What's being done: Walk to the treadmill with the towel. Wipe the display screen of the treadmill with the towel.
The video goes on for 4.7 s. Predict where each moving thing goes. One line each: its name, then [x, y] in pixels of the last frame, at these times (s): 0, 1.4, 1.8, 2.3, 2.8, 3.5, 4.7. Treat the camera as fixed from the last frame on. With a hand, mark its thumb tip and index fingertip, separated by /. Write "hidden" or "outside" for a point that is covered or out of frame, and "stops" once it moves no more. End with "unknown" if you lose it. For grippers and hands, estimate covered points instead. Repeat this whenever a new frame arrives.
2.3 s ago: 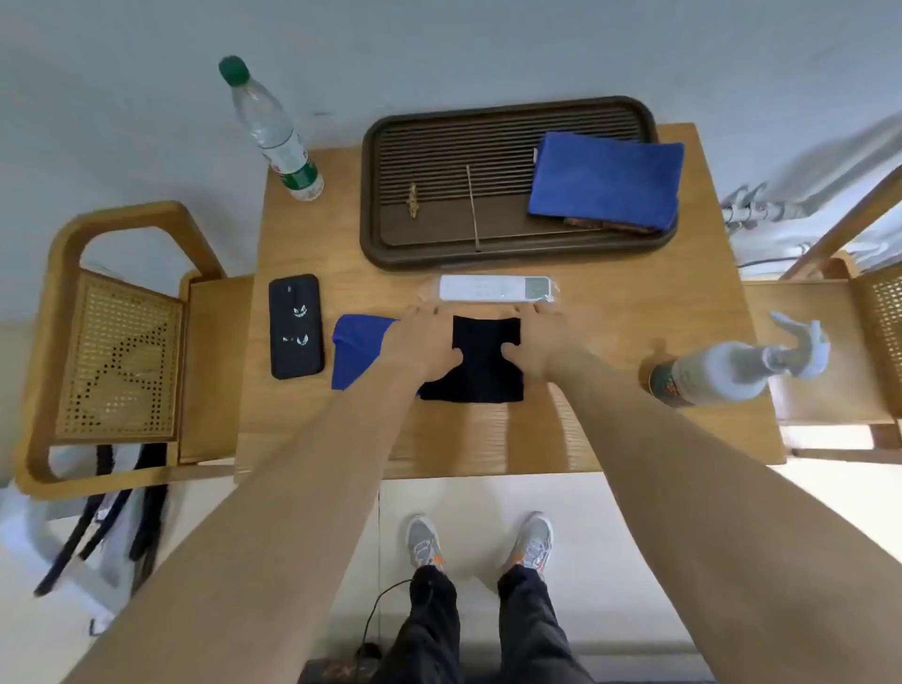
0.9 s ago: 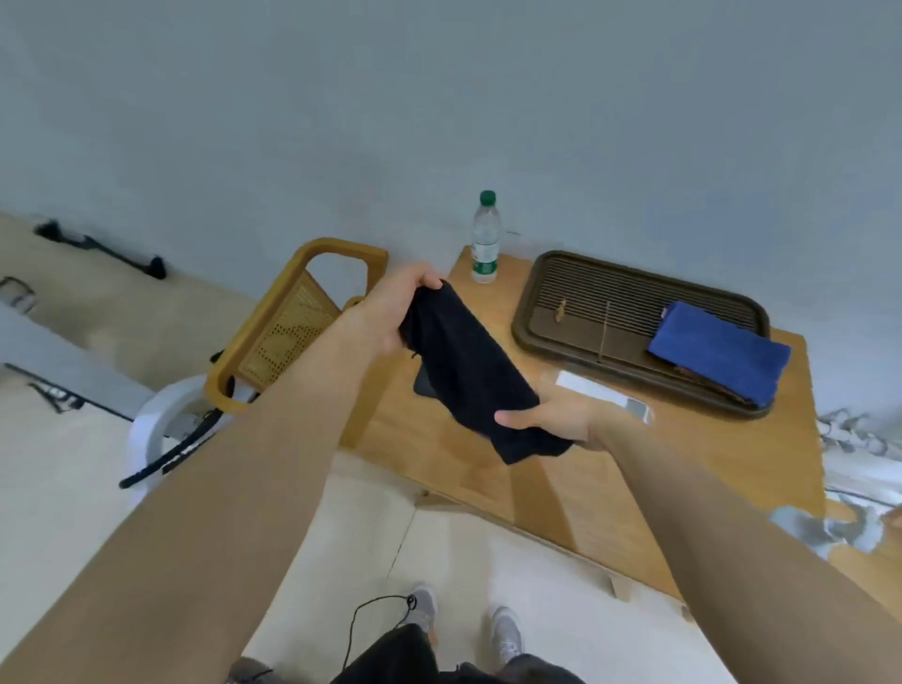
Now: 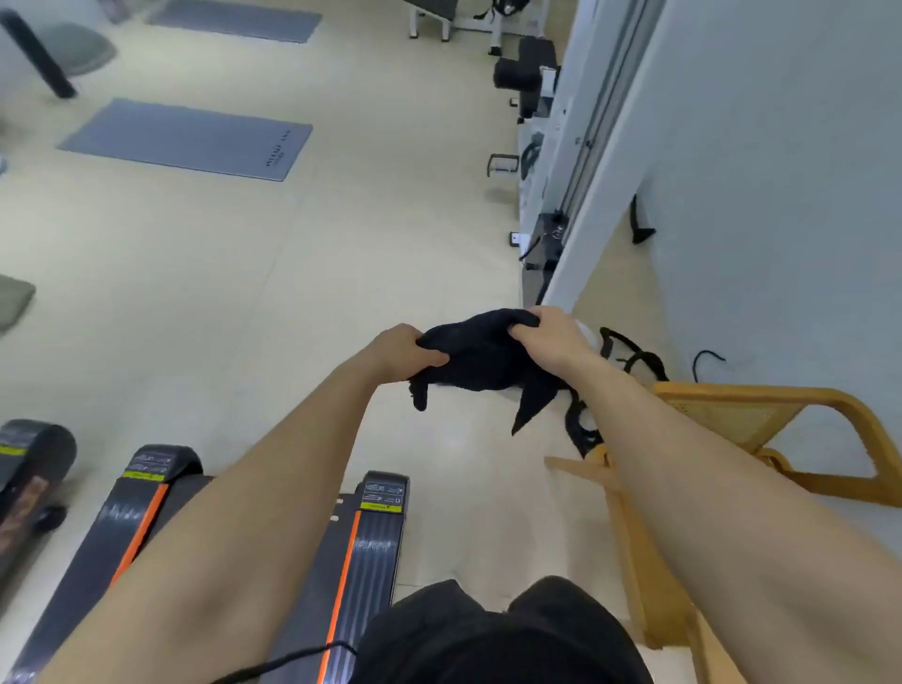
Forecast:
black towel: [479, 355] outside outside hidden hidden hidden hidden
left hand: [444, 360]/[429, 372] outside outside unknown
right hand: [516, 328]/[514, 341] outside outside unknown

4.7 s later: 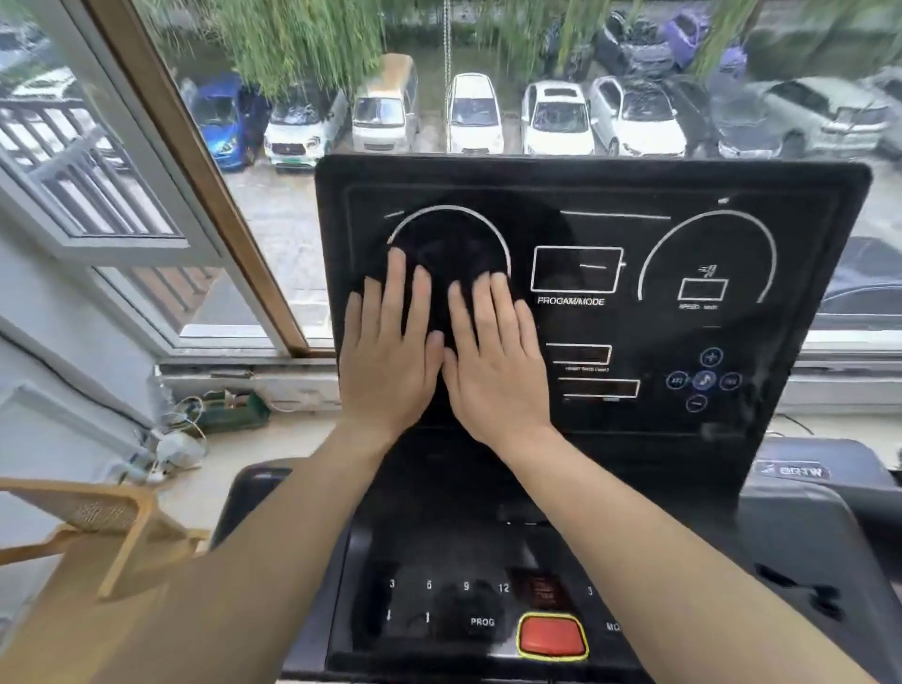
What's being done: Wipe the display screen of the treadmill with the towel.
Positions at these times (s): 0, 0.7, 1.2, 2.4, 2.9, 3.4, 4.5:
black towel: [441, 303] [441, 389] [583, 310] [699, 234] [695, 255] [716, 330] [749, 329]
left hand: [432, 329]/[414, 273] [435, 424]/[417, 376] [565, 345]/[556, 280] [681, 261]/[676, 183] [677, 273]/[674, 198] [688, 345]/[703, 276] [715, 351]/[740, 287]
right hand: [449, 347]/[463, 288] [452, 427]/[458, 369] [577, 345]/[611, 290] [692, 271]/[738, 207] [697, 279]/[728, 217] [723, 336]/[765, 287] [732, 345]/[779, 303]

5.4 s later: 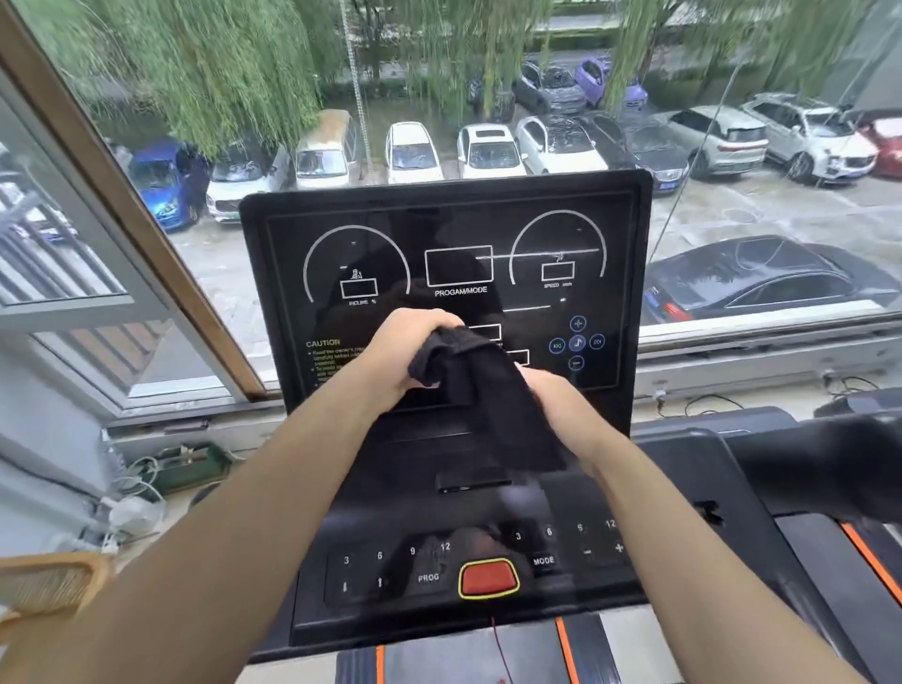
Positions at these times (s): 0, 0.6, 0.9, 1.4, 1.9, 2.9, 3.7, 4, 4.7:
black towel: [493, 392] [508, 422] [528, 379] [545, 360] [581, 263] [487, 215] [323, 359] [446, 336] [506, 437]
left hand: [463, 329]/[463, 337] [476, 357]/[466, 369] [504, 367]/[478, 380] [492, 297]/[499, 281] [574, 257]/[562, 215] [485, 225]/[449, 184] [323, 372]/[291, 340] [438, 339]/[419, 295] [485, 411]/[499, 395]
right hand: [504, 368]/[490, 396] [523, 377]/[535, 381] [489, 302]/[506, 316] [571, 309]/[560, 282] [570, 256]/[599, 213] [499, 235]/[507, 179] [341, 363]/[335, 311] [456, 342]/[459, 292] [526, 425]/[518, 386]

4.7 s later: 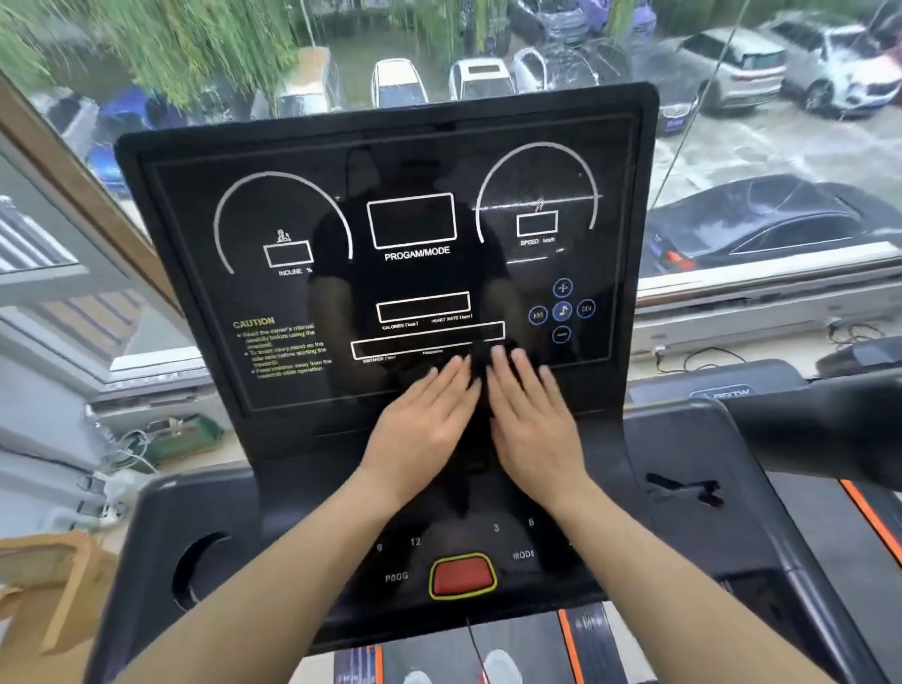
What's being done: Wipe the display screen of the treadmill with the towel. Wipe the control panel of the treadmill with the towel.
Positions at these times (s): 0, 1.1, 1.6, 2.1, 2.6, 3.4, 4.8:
black towel: [479, 423] [574, 503] [570, 503] [564, 493] [388, 547] [356, 514] [388, 486]
left hand: [452, 397]/[470, 375] [568, 528]/[560, 502] [570, 530]/[557, 474] [567, 513]/[557, 458] [397, 589]/[384, 522] [368, 517]/[336, 468] [356, 442]/[362, 423]
right hand: [503, 407]/[493, 363] [599, 553]/[608, 517] [584, 532]/[584, 477] [577, 516]/[578, 461] [396, 593]/[400, 519] [370, 521]/[361, 461] [404, 431]/[393, 423]

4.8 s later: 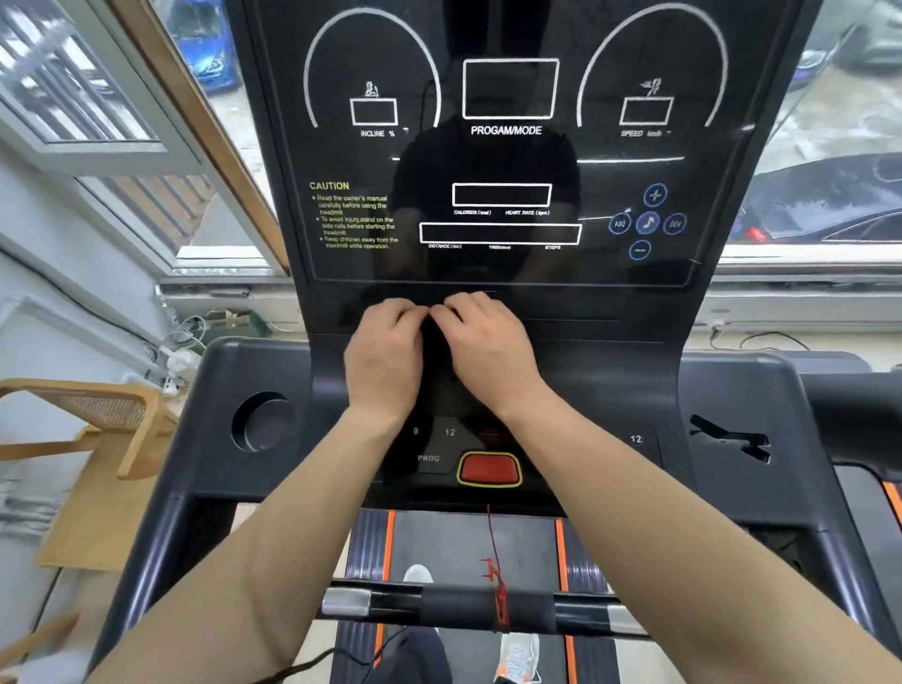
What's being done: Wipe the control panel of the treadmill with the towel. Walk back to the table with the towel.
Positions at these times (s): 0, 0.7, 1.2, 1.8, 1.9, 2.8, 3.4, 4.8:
black towel: [434, 374] [567, 395] [434, 406] [585, 484] [561, 488] outside outside hidden
left hand: [410, 326]/[417, 311] [548, 383]/[554, 372] [431, 400]/[418, 396] [587, 474]/[577, 464] [561, 487]/[547, 483] outside outside unknown
right hand: [459, 323]/[448, 316] [589, 372]/[601, 343] [454, 418]/[438, 390] [603, 497]/[592, 449] [577, 509]/[564, 458] [356, 660]/[324, 641] outside unknown

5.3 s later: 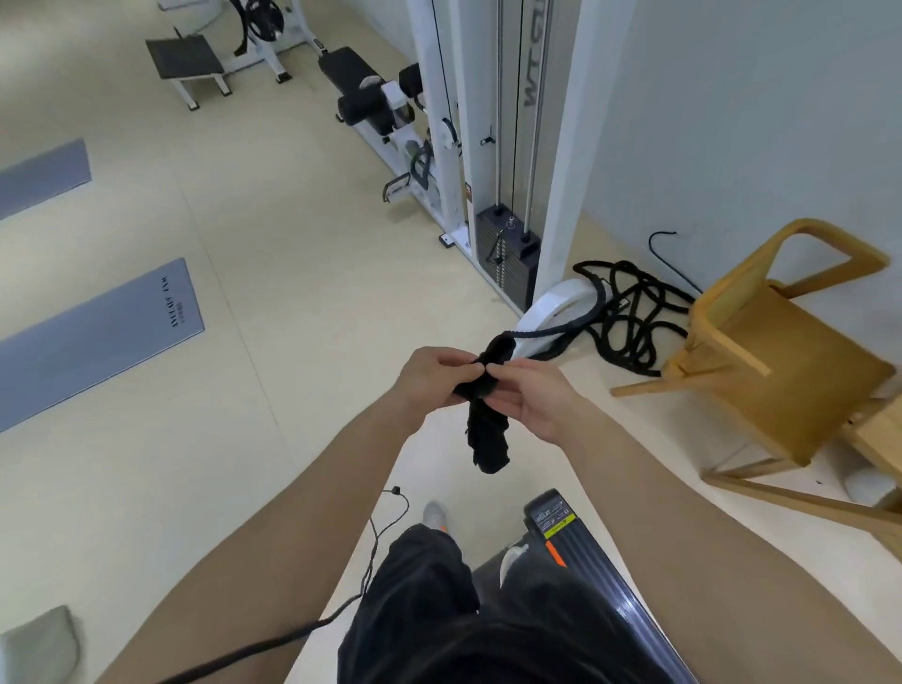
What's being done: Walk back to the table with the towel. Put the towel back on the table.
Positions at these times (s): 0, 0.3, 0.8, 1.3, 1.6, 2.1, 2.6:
black towel: [486, 416] [484, 357] [538, 305] [756, 324] outside outside outside
left hand: [480, 370]/[480, 368] [489, 341]/[490, 329] [558, 285]/[572, 282] [779, 301]/[789, 316] outside outside outside
right hand: [487, 370]/[483, 373] [493, 320]/[490, 330] [581, 279]/[569, 284] [804, 353]/[798, 344] outside outside outside

